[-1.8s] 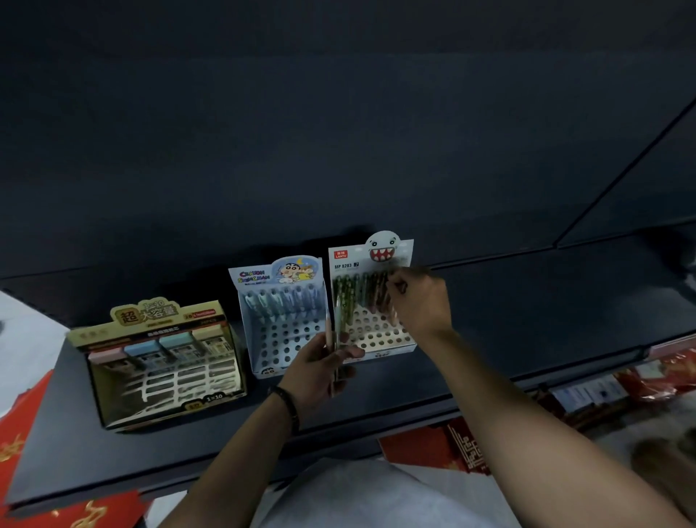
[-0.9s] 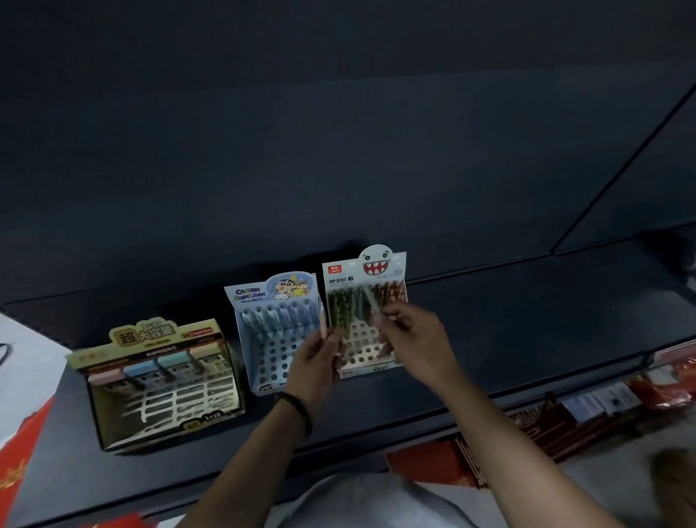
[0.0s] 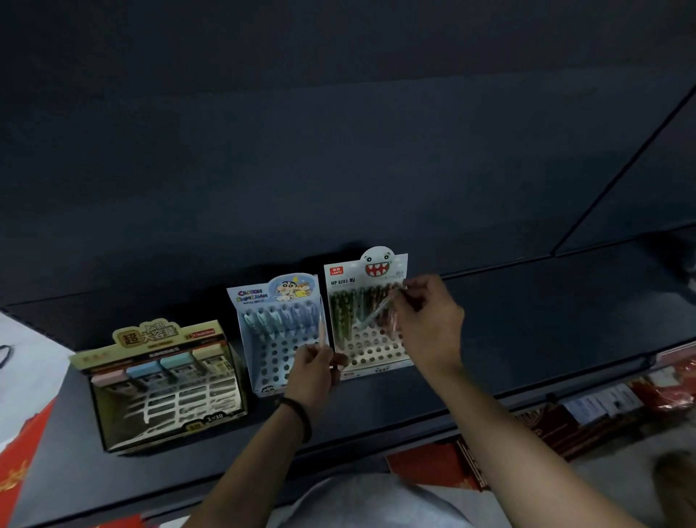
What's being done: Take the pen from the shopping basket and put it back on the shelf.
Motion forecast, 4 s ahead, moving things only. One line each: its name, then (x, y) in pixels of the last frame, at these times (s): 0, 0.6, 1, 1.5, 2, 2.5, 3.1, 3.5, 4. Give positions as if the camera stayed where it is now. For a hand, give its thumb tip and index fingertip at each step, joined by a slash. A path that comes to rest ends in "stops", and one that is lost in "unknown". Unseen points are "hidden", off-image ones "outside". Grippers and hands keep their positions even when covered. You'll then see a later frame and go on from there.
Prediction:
light green pen: (377, 311) (358, 314) (359, 308) hidden hidden hidden hidden hidden hidden
pink pen: (323, 340) (319, 345) (319, 341) (368, 328) (418, 307) (409, 318) hidden hidden hidden
left hand: (328, 347)/(331, 354) (322, 351)/(328, 350) (322, 344)/(324, 345) (349, 323)/(352, 322) (385, 362)/(376, 336) (389, 402)/(378, 355) (403, 397)/(398, 374) (467, 488)/(461, 485) outside
right hand: (397, 294)/(405, 290) (364, 302)/(369, 309) (368, 298)/(361, 299) (396, 329)/(393, 339) (444, 297)/(452, 293) (418, 308)/(419, 304) (434, 349)/(430, 343) (530, 507)/(525, 501) outside

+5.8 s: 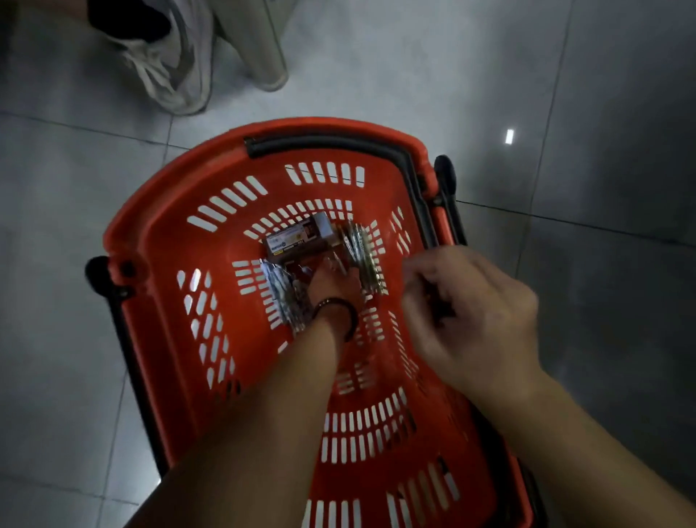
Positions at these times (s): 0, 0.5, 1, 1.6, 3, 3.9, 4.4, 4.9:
left hand: (353, 271)/(341, 273) (364, 262)/(355, 266) (348, 268)/(343, 264) (208, 333)/(252, 295) unknown
right hand: (420, 269)/(414, 271) (415, 268)/(408, 274) (413, 269)/(407, 277) (273, 484)/(276, 468) unknown

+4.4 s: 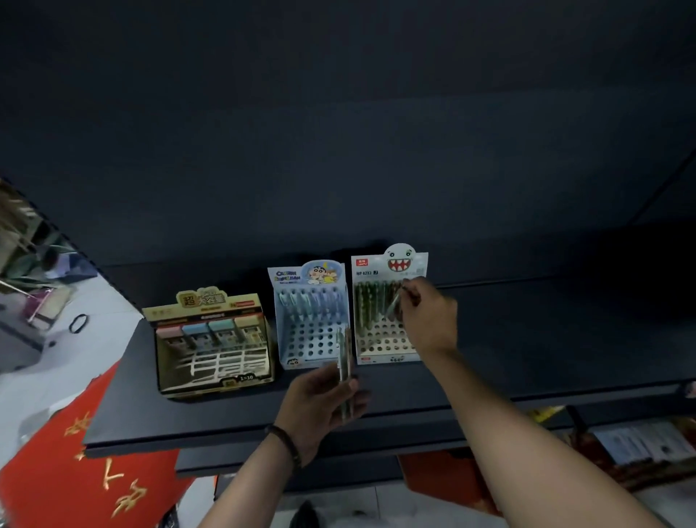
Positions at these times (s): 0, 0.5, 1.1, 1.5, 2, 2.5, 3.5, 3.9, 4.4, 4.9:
rose brown pen: (350, 368) (342, 333) (350, 323) (395, 329) (406, 305) (398, 302) (390, 302) hidden hidden hidden
pale green pen: (343, 368) (332, 338) (343, 326) (370, 342) (365, 323) (351, 327) (355, 319) (376, 311) (387, 297) (380, 302)
left hand: (354, 388)/(356, 379) (340, 353)/(339, 348) (349, 336)/(357, 328) (368, 361)/(377, 351) (368, 340)/(367, 332) (356, 355)/(359, 332) (356, 342)/(358, 328) (372, 344)/(370, 333) (373, 367)/(370, 346) (375, 379)/(370, 345)
right hand: (406, 293)/(404, 293) (393, 293)/(392, 301) (351, 294)/(354, 290) (404, 313)/(412, 302) (428, 289)/(430, 285) (403, 292)/(404, 296) (394, 289)/(393, 296) (382, 288)/(384, 282) (393, 287)/(392, 275) (384, 297)/(384, 296)

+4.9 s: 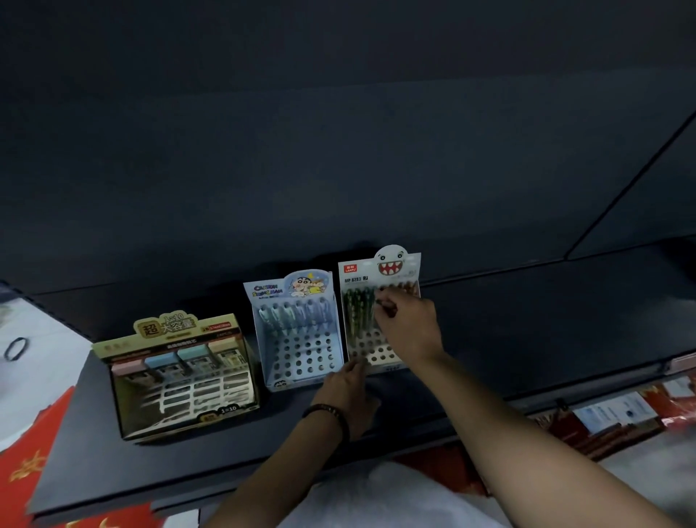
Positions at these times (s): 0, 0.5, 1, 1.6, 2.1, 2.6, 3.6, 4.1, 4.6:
left hand: (376, 397)/(365, 357) (374, 388)/(366, 359) (376, 370)/(377, 363) outside outside outside outside outside outside
right hand: (380, 307)/(379, 306) (375, 312)/(371, 308) (404, 327)/(400, 327) outside outside unknown

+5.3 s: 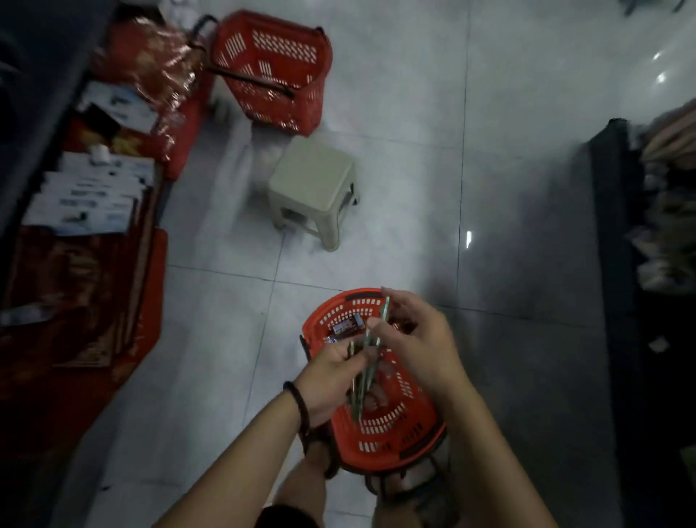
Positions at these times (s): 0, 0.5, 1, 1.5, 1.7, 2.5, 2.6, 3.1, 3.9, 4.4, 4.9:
teal green pen: (380, 330) outside hidden hidden hidden hidden hidden hidden hidden hidden hidden
light blue-green pen: (363, 376) outside hidden hidden hidden hidden hidden hidden hidden hidden hidden
olive green pen: (355, 381) outside hidden hidden hidden hidden hidden hidden hidden hidden hidden
left hand: (375, 345)/(384, 347) outside unknown
right hand: (373, 322)/(379, 295) outside/(10, 438) unknown

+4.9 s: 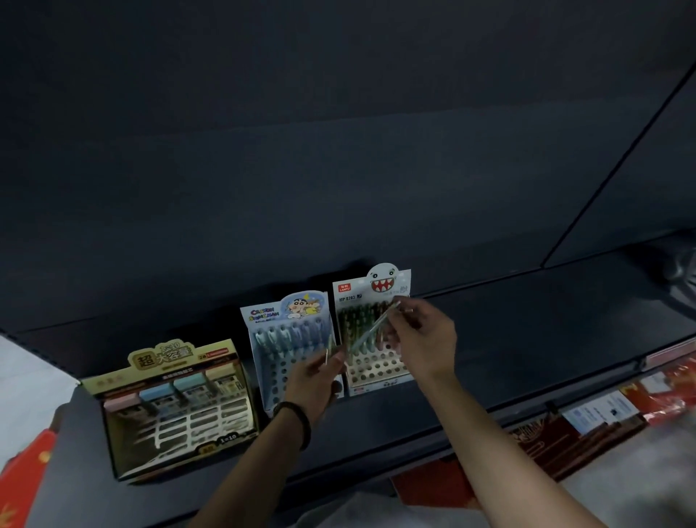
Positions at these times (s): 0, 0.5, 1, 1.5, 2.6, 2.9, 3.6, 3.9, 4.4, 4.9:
olive green pen: (328, 357) (323, 375) (338, 354) (354, 345) (364, 340) hidden hidden hidden hidden hidden
left hand: (338, 351)/(346, 354) (326, 367)/(330, 362) (334, 369)/(341, 354) (348, 364)/(354, 352) (351, 407)/(347, 376) (405, 412)/(403, 410) outside outside outside outside
right hand: (394, 312)/(393, 304) (381, 332)/(379, 320) (374, 327)/(371, 321) (361, 335)/(362, 317) (368, 345)/(365, 327) (429, 386)/(425, 385) outside unknown

